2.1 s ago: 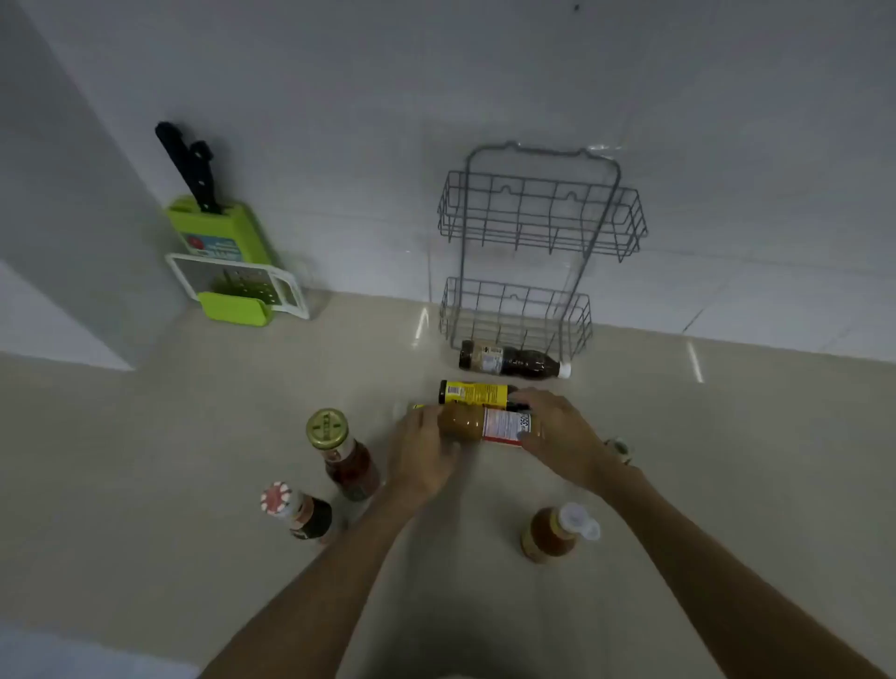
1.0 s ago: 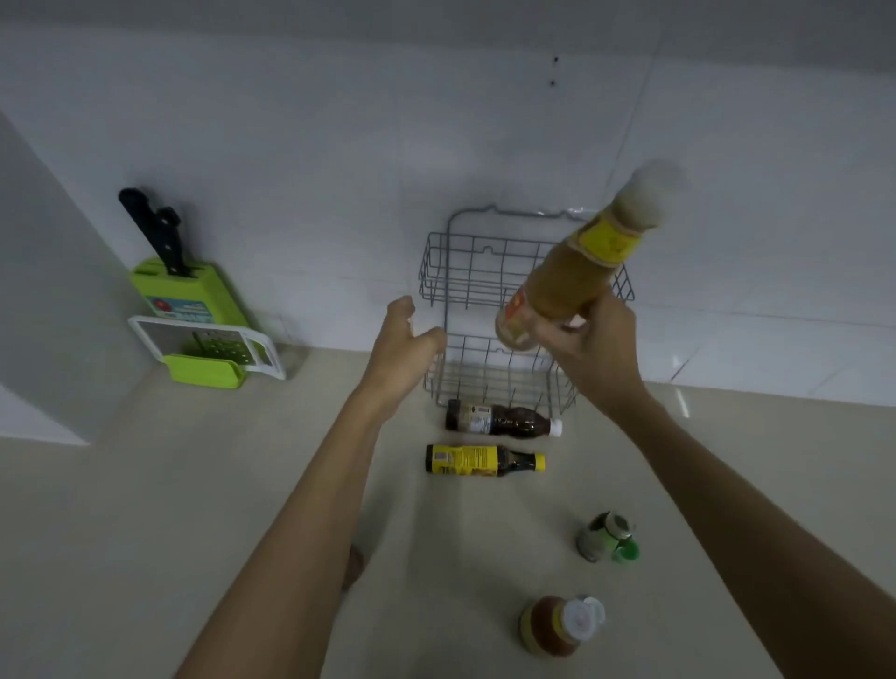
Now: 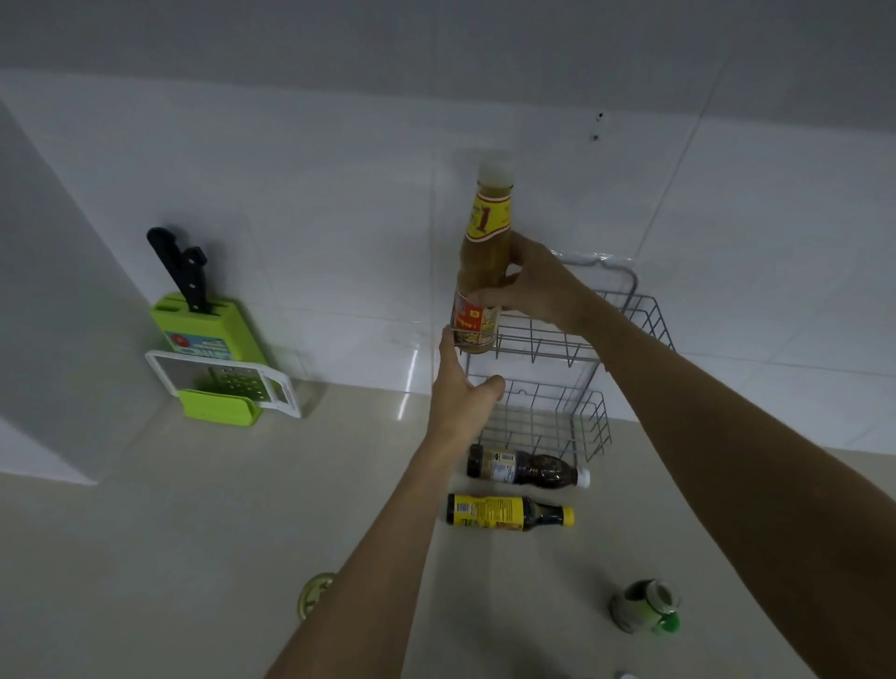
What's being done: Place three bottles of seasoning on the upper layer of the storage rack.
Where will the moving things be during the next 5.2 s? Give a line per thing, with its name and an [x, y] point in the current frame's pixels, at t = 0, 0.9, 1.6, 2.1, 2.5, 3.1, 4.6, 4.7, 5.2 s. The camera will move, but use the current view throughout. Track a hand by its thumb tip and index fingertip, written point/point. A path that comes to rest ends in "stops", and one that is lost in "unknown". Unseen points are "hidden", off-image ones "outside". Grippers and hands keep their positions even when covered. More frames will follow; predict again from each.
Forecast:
dark sauce bottle with white cap: [526, 469] [526, 469] [527, 463] [549, 399] [614, 275] [543, 282] [529, 285] stops
Maggi bottle with yellow label and cap: [508, 512] [508, 512] [508, 512] [508, 512] [508, 512] [508, 512] [510, 489] [516, 472] [568, 389]
left hand: [500, 385]/[454, 323] [492, 445]/[477, 408] [498, 502]/[485, 450] [528, 468]/[499, 439] [547, 385]/[518, 327] [536, 361]/[469, 285] [483, 520]/[474, 471] [494, 499]/[489, 469] [564, 454]/[563, 423]
right hand: [467, 300]/[473, 252] [551, 439]/[542, 425] [552, 483]/[554, 446] [596, 404]/[642, 332] [581, 282]/[627, 225] [504, 281]/[556, 261] [535, 497]/[519, 472] [544, 465]/[524, 438] [571, 401]/[577, 360]

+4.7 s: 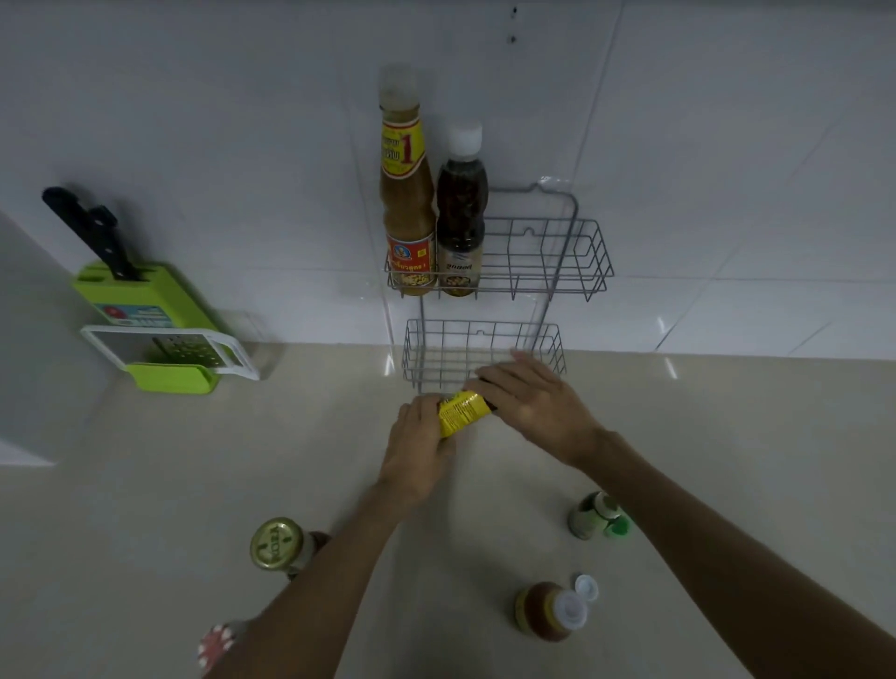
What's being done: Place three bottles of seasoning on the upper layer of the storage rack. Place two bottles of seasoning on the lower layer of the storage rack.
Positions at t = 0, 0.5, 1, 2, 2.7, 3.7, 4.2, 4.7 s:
Maggi bottle with yellow label and cap: [469, 407] [499, 319] [540, 169] [508, 219] stops
red sauce bottle with gold cap: [297, 549] [297, 549] [297, 549] [297, 549] [297, 549] [283, 606] [220, 535] [289, 483]
left hand: [450, 435]/[444, 408] [501, 383]/[499, 353] [436, 278]/[377, 242] [462, 270]/[396, 230] [449, 287]/[372, 239] [191, 609]/[196, 563] [308, 522]/[268, 479] [346, 499]/[322, 472]
right hand: [493, 397]/[472, 374] [494, 328]/[503, 286] [524, 175]/[545, 132] [490, 250]/[506, 207] [517, 259]/[558, 196] [259, 583]/[258, 527] [159, 514]/[205, 453] [280, 443]/[292, 374]

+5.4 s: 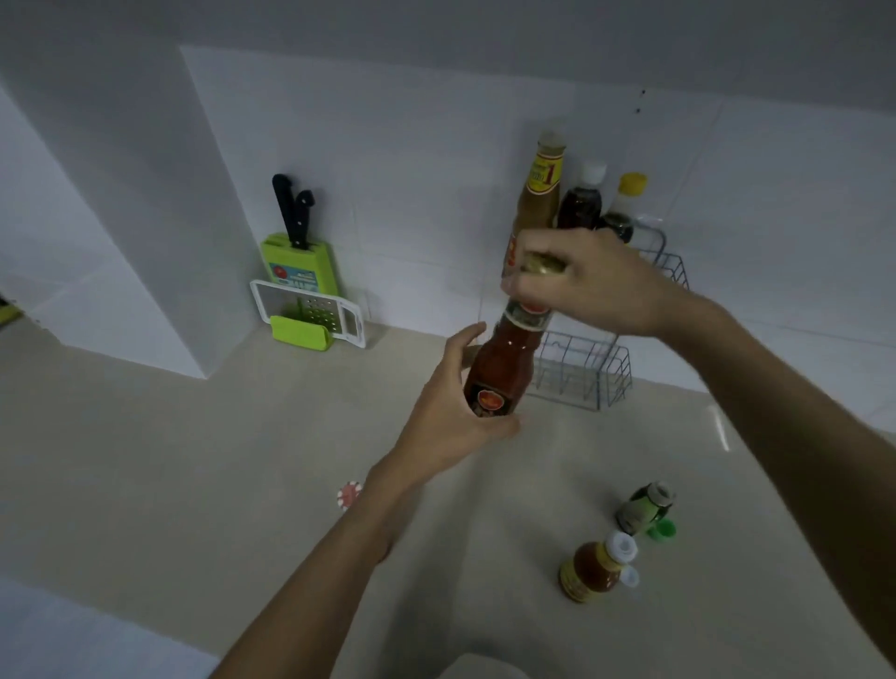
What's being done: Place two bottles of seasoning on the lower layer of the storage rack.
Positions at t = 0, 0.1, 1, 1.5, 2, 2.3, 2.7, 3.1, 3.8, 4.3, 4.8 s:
red sauce bottle with gold cap: [511, 350] [529, 336] [521, 327] [507, 338] stops
small dark bottle with red and white cap: [360, 507] [360, 507] [360, 507] [360, 507] [360, 507] [360, 507] [376, 504] [413, 538] [442, 513] [498, 424] [523, 397]
left hand: [526, 421]/[491, 335] [535, 434]/[511, 353] [505, 385]/[487, 345] [507, 388]/[486, 347] [449, 355]/[460, 312] [293, 534]/[300, 459] [410, 497]/[401, 495] [449, 542]/[443, 531] [483, 483]/[476, 493] [511, 479]/[494, 418] [525, 471]/[523, 456]
right hand: [504, 282]/[529, 287] [539, 254]/[549, 254] [509, 339]/[520, 322] [500, 331]/[514, 323] [494, 376]/[482, 367] [362, 475]/[364, 450] [369, 479]/[378, 458] [443, 447]/[422, 440] [453, 402]/[465, 400] [505, 331]/[526, 353] [529, 306]/[531, 316]

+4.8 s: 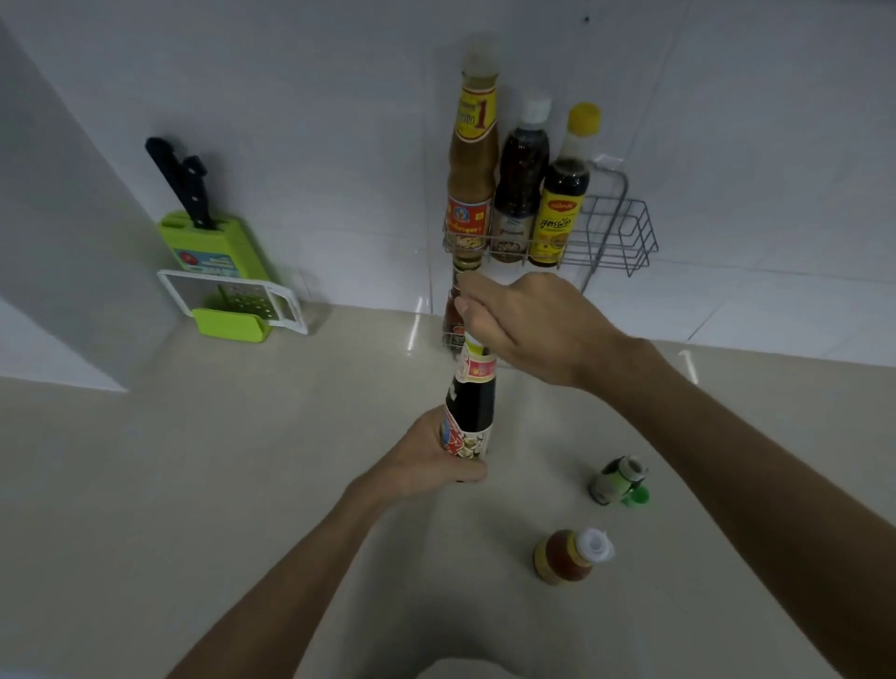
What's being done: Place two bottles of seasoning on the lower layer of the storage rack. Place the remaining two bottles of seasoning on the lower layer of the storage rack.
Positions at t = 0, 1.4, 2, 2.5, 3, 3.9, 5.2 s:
small dark bottle with red and white cap: [472, 399] [462, 390] [514, 305] [494, 315] stops
small orange sauce bottle with yellow label: [568, 554] [568, 554] [568, 554] [568, 554] [568, 554] [566, 530] [557, 471]
white bottle cap: [603, 548] [603, 548] [603, 548] [603, 548] [607, 530] [618, 479] hidden
left hand: [483, 476]/[482, 454] [463, 447]/[437, 429] [465, 342]/[434, 294] [464, 348]/[454, 291] [478, 469]/[486, 421] [596, 574]/[586, 535] [582, 498]/[549, 468]
right hand: [462, 299]/[471, 303] [456, 358]/[468, 360] [498, 320]/[511, 300] [488, 331]/[502, 300] [599, 529]/[563, 495] [622, 484]/[619, 481] [590, 402]/[593, 432]

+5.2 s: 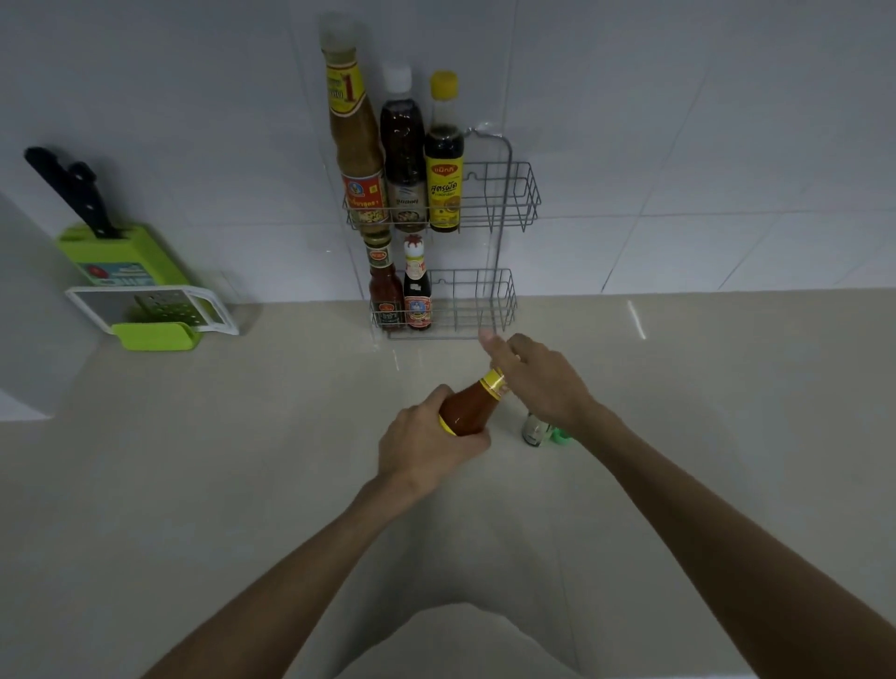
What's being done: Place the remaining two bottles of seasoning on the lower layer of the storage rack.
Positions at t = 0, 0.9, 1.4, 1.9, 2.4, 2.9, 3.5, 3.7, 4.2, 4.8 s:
small orange sauce bottle with yellow label: [469, 409] [460, 274] [444, 283] stops
small dark bottle with green label: [535, 430] [535, 430] [535, 430] [535, 430] [540, 414] [501, 407] [501, 401] [502, 390] [497, 395] [499, 381]
white bottle cap: hidden [474, 252] [447, 248] stops
green bottle cap: [560, 435] [560, 435] [560, 435] [565, 427] [578, 359] [540, 361] [550, 363] [543, 346] [538, 345] [536, 341]
left hand: [492, 427]/[463, 407] [404, 310]/[355, 273] [410, 317]/[375, 279] [482, 414]/[486, 366] [563, 423]/[551, 408] [518, 416]/[519, 405] [525, 415]/[522, 406] [526, 407]/[526, 392] [522, 414]/[517, 403] [519, 391]/[509, 377]
right hand: [486, 339]/[499, 370] [456, 277]/[466, 266] [428, 286]/[448, 269] [582, 434]/[552, 411] [572, 364]/[571, 356] [545, 370]/[528, 354] [528, 344]/[535, 343] [522, 351]/[538, 342] [518, 338]/[536, 346] [518, 347]/[511, 311]

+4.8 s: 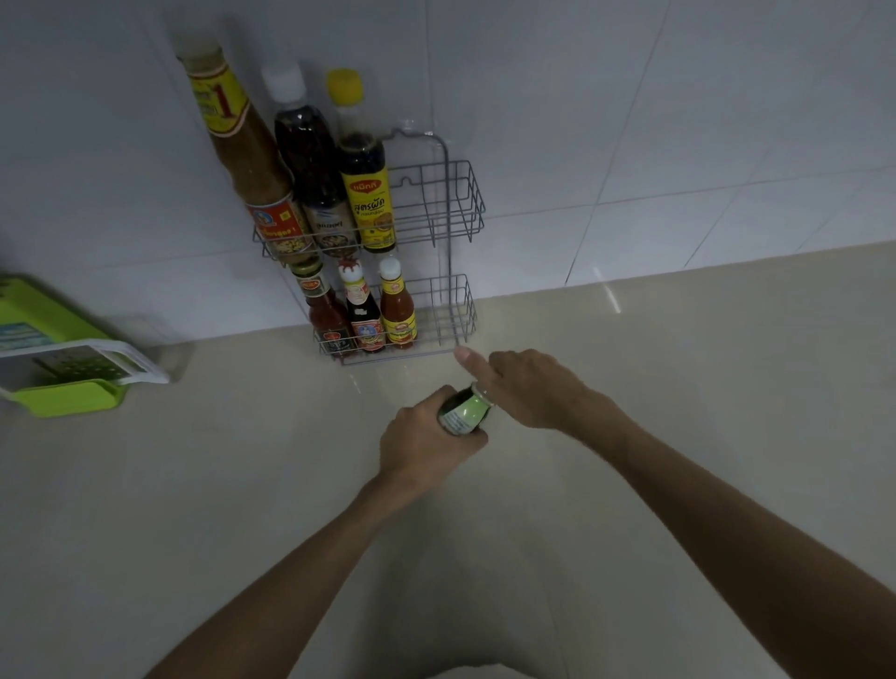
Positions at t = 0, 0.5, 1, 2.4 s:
small dark bottle with green label: [462, 414] [459, 416] [454, 410] [430, 297]
green bottle cap: [494, 380] [492, 377] [476, 390] [431, 275]
left hand: [484, 429]/[471, 413] [481, 437]/[472, 415] [480, 426]/[467, 404] [424, 351]/[381, 301]
right hand: [477, 380]/[465, 336] [463, 369]/[490, 385] [456, 366]/[483, 370] [431, 305]/[438, 284]

